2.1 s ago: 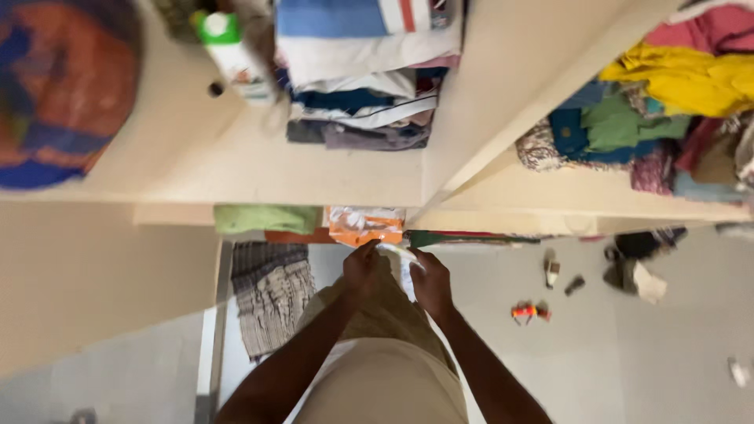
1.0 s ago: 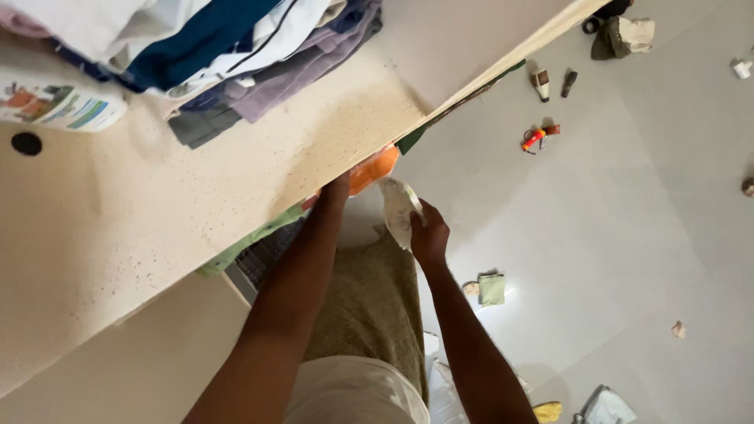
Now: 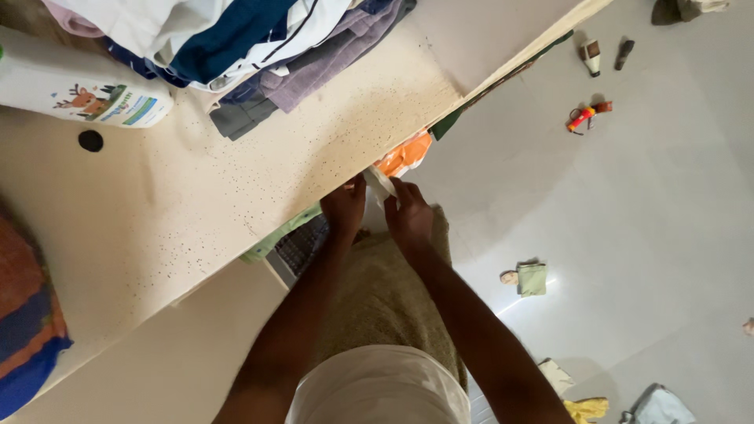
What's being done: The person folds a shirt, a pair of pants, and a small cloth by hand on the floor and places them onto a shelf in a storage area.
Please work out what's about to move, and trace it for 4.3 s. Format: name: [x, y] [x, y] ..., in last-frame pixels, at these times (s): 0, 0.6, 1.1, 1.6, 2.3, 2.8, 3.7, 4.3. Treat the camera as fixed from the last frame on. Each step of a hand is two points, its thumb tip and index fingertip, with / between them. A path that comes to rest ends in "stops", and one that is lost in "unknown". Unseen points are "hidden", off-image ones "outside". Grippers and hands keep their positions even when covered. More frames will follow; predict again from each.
orange and white diaper pack: [404, 154] [405, 151] [409, 147] [413, 144] [394, 157] [383, 176] stops
white folded diaper: [379, 185] [370, 175] hidden hidden [368, 171] [374, 193] hidden hidden
left hand: [360, 177]/[351, 171] [354, 165]/[339, 161] [349, 167]/[335, 162] [351, 166]/[341, 164] [352, 183]/[348, 176] [356, 202]/[354, 198] [365, 206]/[363, 203] [364, 212]/[362, 208]
right hand: [392, 195]/[393, 178] [378, 187]/[376, 166] [364, 158]/[366, 154] [375, 160]/[375, 147] [370, 176]/[376, 157] [379, 197]/[382, 183] [376, 187]/[379, 180] [372, 199]/[372, 188]

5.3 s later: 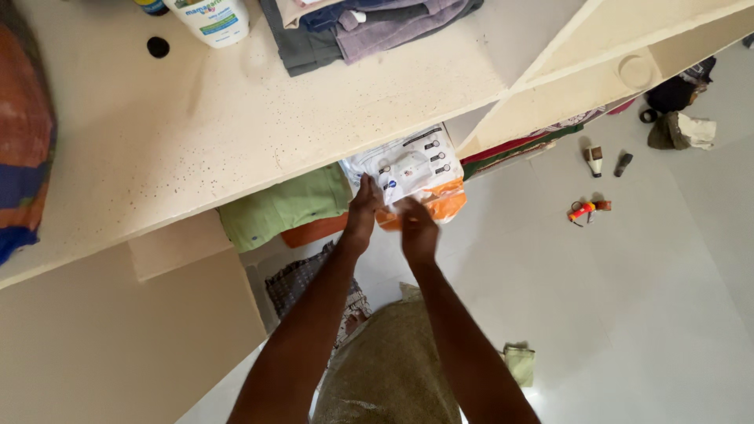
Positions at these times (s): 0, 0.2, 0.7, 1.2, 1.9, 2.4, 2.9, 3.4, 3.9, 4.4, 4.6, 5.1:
orange and white diaper pack: [408, 175] [409, 177] [408, 183] [412, 192] [467, 414] [373, 190] outside outside outside outside outside outside
left hand: [375, 191]/[367, 175] [361, 179]/[354, 169] [363, 198]/[354, 161] [355, 210]/[364, 176] outside [154, 262]/outside [168, 212]/outside [234, 118]/[13, 59] [300, 128]/[124, 39] [294, 141]/[131, 56] [269, 132]/[129, 28] [169, 47]/[148, 32]
right hand: [408, 211]/[410, 199] [452, 193]/[481, 182] [436, 196]/[440, 186] [465, 201]/[464, 176] [684, 385]/[679, 328] [617, 204]/[612, 105] unknown

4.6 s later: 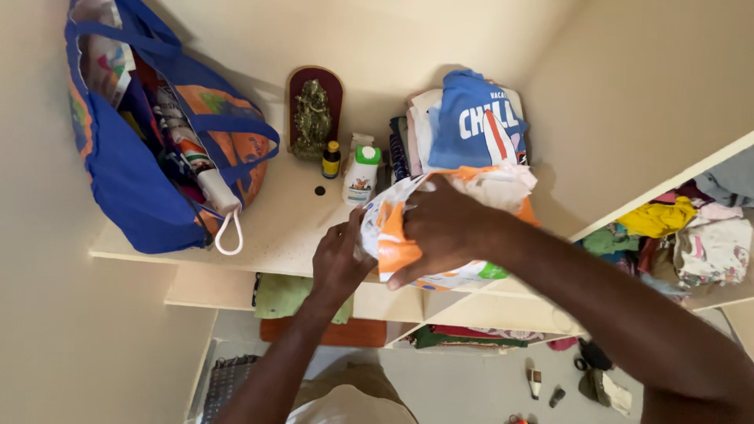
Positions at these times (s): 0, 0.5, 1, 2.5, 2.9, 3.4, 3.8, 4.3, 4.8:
orange and white diaper pack: [445, 231] [461, 253] [472, 271] [486, 231] [487, 228] [487, 227] [500, 231] [491, 246] [501, 268]
left hand: [373, 257]/[358, 208] [398, 235]/[391, 228] [411, 212]/[408, 204] [449, 274]/[423, 210] [443, 276]/[407, 198] [455, 274]/[442, 208] [452, 247]/[433, 182] [436, 237]/[432, 206] [471, 251]/[469, 231]
right hand: [391, 290]/[400, 241] [399, 309]/[434, 259] [432, 241]/[444, 234] [517, 272]/[582, 239] [501, 281]/[520, 258] [506, 287]/[524, 256] [544, 276]/[589, 243] [542, 270]/[599, 229] [558, 261]/[560, 250]

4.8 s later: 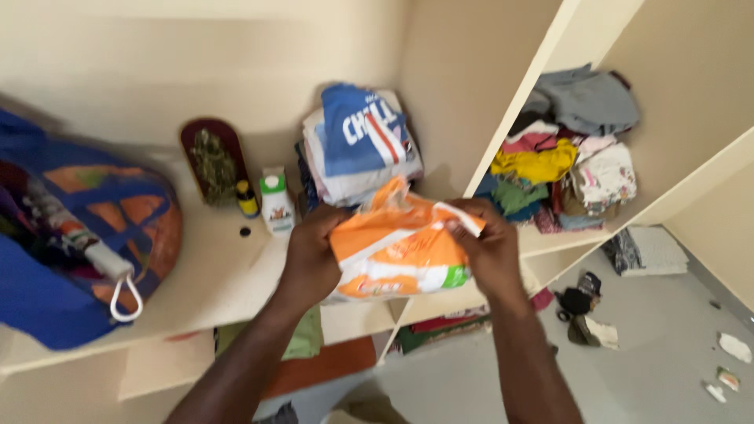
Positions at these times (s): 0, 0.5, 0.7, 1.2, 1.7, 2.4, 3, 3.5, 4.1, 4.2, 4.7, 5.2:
orange and white diaper pack: [401, 245] [396, 331] [383, 358] [370, 327] [373, 320] [381, 325] [389, 315] [398, 308] [397, 311] [395, 311] [401, 309] [396, 304]
left hand: [365, 239]/[358, 222] [393, 322]/[384, 290] [375, 352]/[379, 329] [369, 348]/[375, 325] [392, 339]/[396, 331] [348, 322]/[344, 326] [379, 322]/[361, 309] [381, 315]/[367, 296] [371, 303]/[370, 305] [369, 302]/[367, 307] [383, 298]/[374, 301] [379, 318]/[369, 316]
right hand: [449, 223]/[449, 213] [449, 318]/[450, 283] [434, 343]/[434, 325] [397, 322]/[385, 330] [403, 322]/[401, 309] [407, 307]/[396, 308] [414, 297]/[408, 297] [408, 304]/[427, 298] [396, 307]/[422, 294] [396, 310]/[428, 295] [416, 301]/[417, 299] [407, 314]/[409, 302]

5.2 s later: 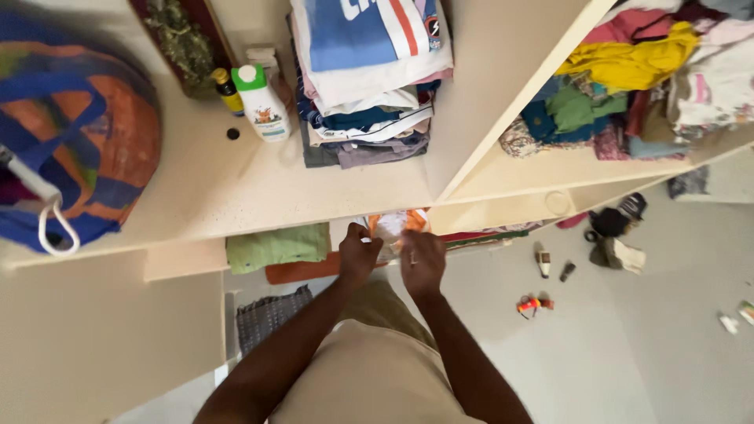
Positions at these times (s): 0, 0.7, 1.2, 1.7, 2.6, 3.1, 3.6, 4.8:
orange and white diaper pack: [396, 228] [418, 226] [415, 227] [415, 226] [400, 229] stops
left hand: [378, 238]/[367, 235] [407, 250]/[402, 247] [403, 254]/[396, 249] [402, 248]/[400, 242] [371, 241]/[383, 233] [364, 243]/[375, 234] [362, 238]/[376, 231] [361, 240]/[373, 226]
right hand: [405, 244]/[408, 232] [409, 253]/[407, 245] [401, 258]/[399, 249] [409, 252]/[406, 243] [401, 252]/[401, 242] [381, 256]/[386, 225] [391, 251]/[395, 221] [404, 241]/[403, 234]

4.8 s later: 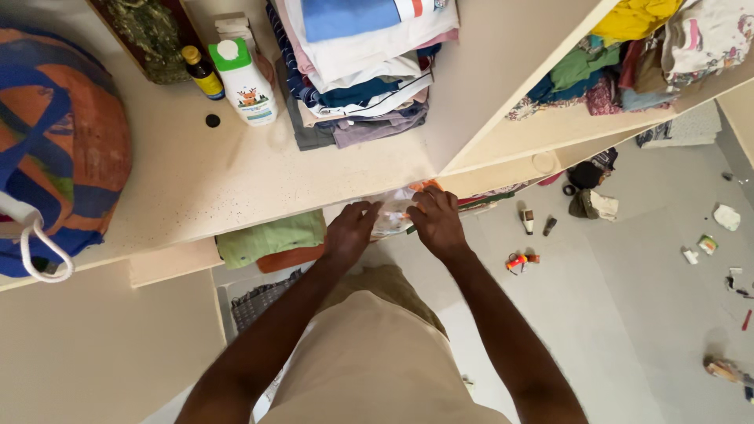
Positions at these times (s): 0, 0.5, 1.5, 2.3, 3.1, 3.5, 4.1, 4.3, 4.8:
left hand: [367, 222]/[378, 206] [371, 219]/[377, 209] [435, 313]/[439, 307] outside outside outside outside outside outside
right hand: [412, 218]/[410, 211] [414, 218]/[412, 207] [499, 387]/[503, 386] outside outside outside outside outside outside

